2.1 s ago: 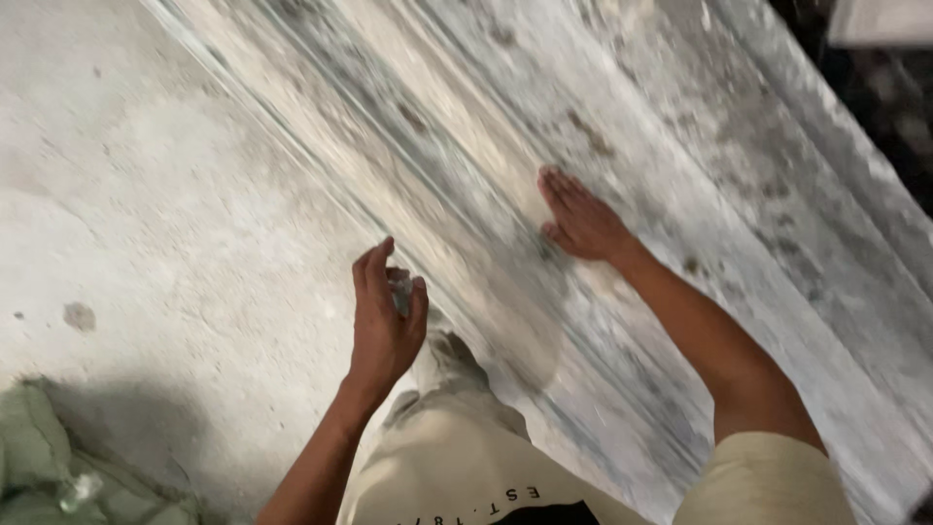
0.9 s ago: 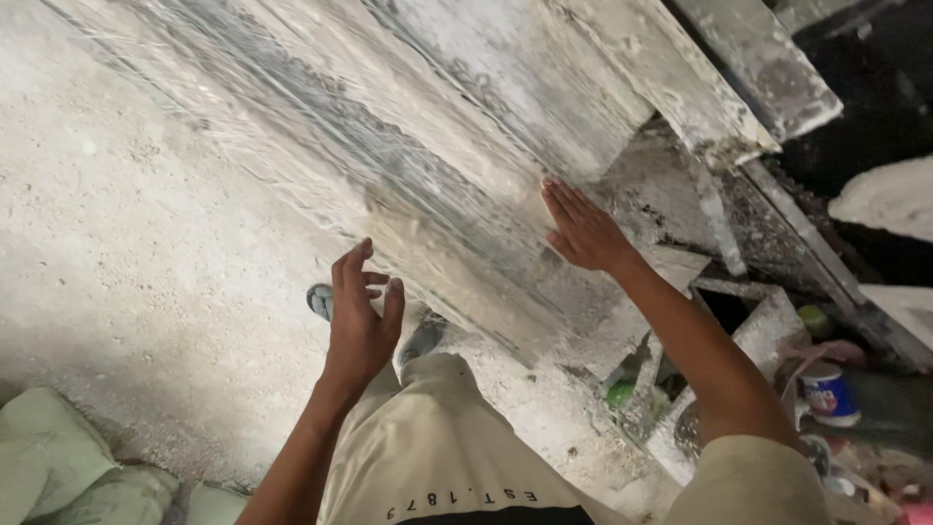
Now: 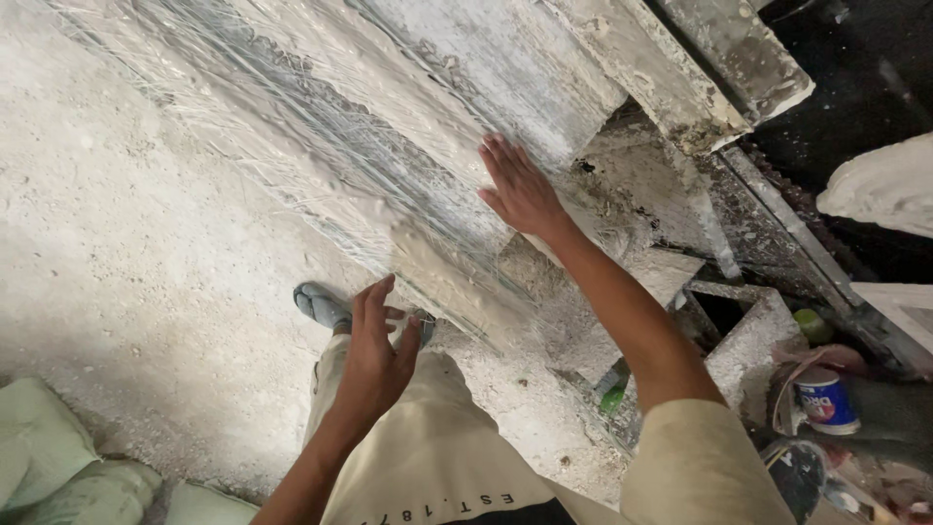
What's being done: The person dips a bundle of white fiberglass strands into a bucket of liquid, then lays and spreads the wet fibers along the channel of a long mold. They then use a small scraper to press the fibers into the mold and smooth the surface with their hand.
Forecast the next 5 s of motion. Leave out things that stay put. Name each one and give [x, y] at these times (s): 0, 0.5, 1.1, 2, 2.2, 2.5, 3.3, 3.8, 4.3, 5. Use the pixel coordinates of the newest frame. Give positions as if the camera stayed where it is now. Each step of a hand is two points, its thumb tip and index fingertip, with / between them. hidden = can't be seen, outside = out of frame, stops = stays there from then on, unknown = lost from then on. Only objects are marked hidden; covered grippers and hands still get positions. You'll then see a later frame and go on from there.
wet white fiberglass strands: [270, 153] [270, 153] [270, 153] [270, 153] [270, 153] [270, 153] [270, 153] [270, 153] [270, 153] outside
left hand: [414, 323]/[390, 279] [410, 290]/[387, 241] [143, 123]/[107, 71] outside outside outside outside outside outside outside
right hand: [478, 193]/[483, 146] [463, 189]/[465, 141] outside outside outside outside outside outside outside outside

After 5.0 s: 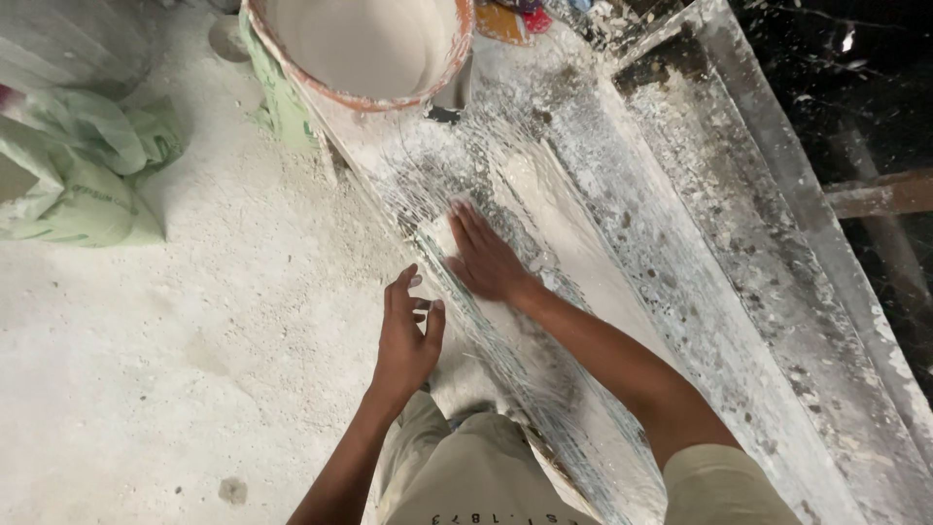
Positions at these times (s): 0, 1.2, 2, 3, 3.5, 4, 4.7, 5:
wet white fiberglass strands: [547, 372] [601, 448] outside outside outside outside outside outside
left hand: [440, 305]/[413, 265] outside outside outside outside outside outside outside
right hand: [441, 254]/[450, 205] [631, 522]/[634, 476] outside outside outside outside outside outside

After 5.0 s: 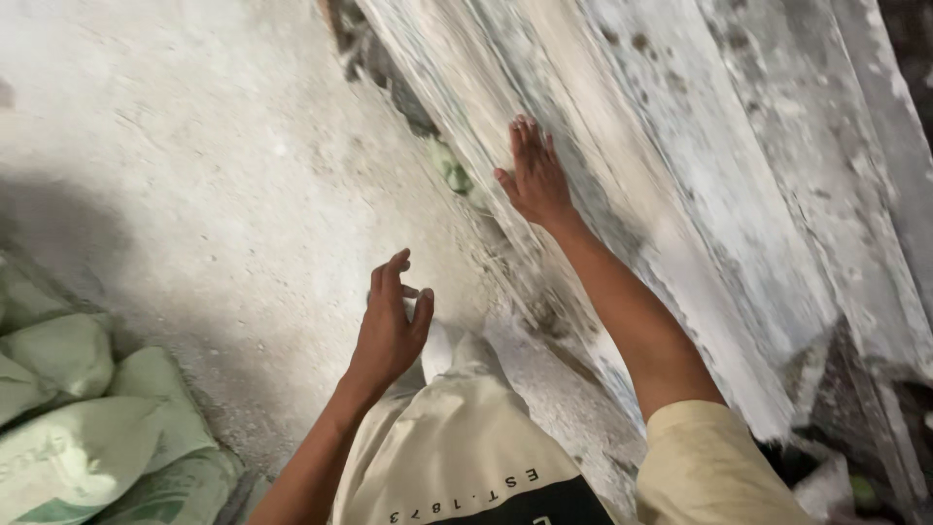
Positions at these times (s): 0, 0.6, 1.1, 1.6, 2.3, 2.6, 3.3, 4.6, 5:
wet white fiberglass strands: [510, 168] outside outside outside outside outside outside outside outside
left hand: [429, 296]/[405, 252] [265, 26]/outside outside outside outside outside outside outside outside
right hand: [490, 165]/[510, 111] outside outside outside outside outside outside outside outside

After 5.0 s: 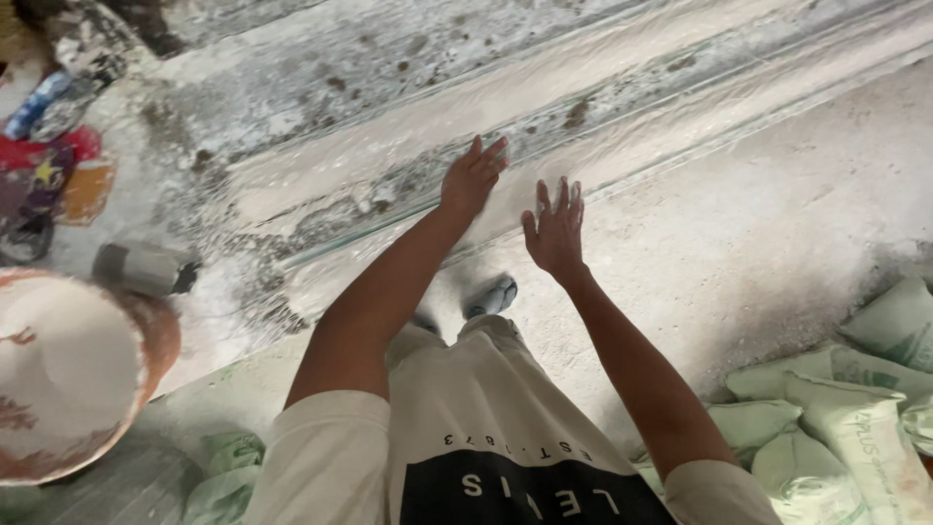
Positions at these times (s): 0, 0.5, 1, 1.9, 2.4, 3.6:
wet white fiberglass strands: [612, 157] [669, 136] [625, 151] [602, 160] [667, 138] [908, 41]
left hand: [498, 173]/[519, 147] [566, 159]/[568, 157] [500, 183]/[528, 177] [513, 180]/[523, 160] [635, 124]/[656, 100] [926, 6]/outside
right hand: [521, 207]/[540, 172] [560, 176]/[579, 144] [543, 166]/[549, 150] [554, 172]/[578, 141] [651, 136]/[673, 105] outside

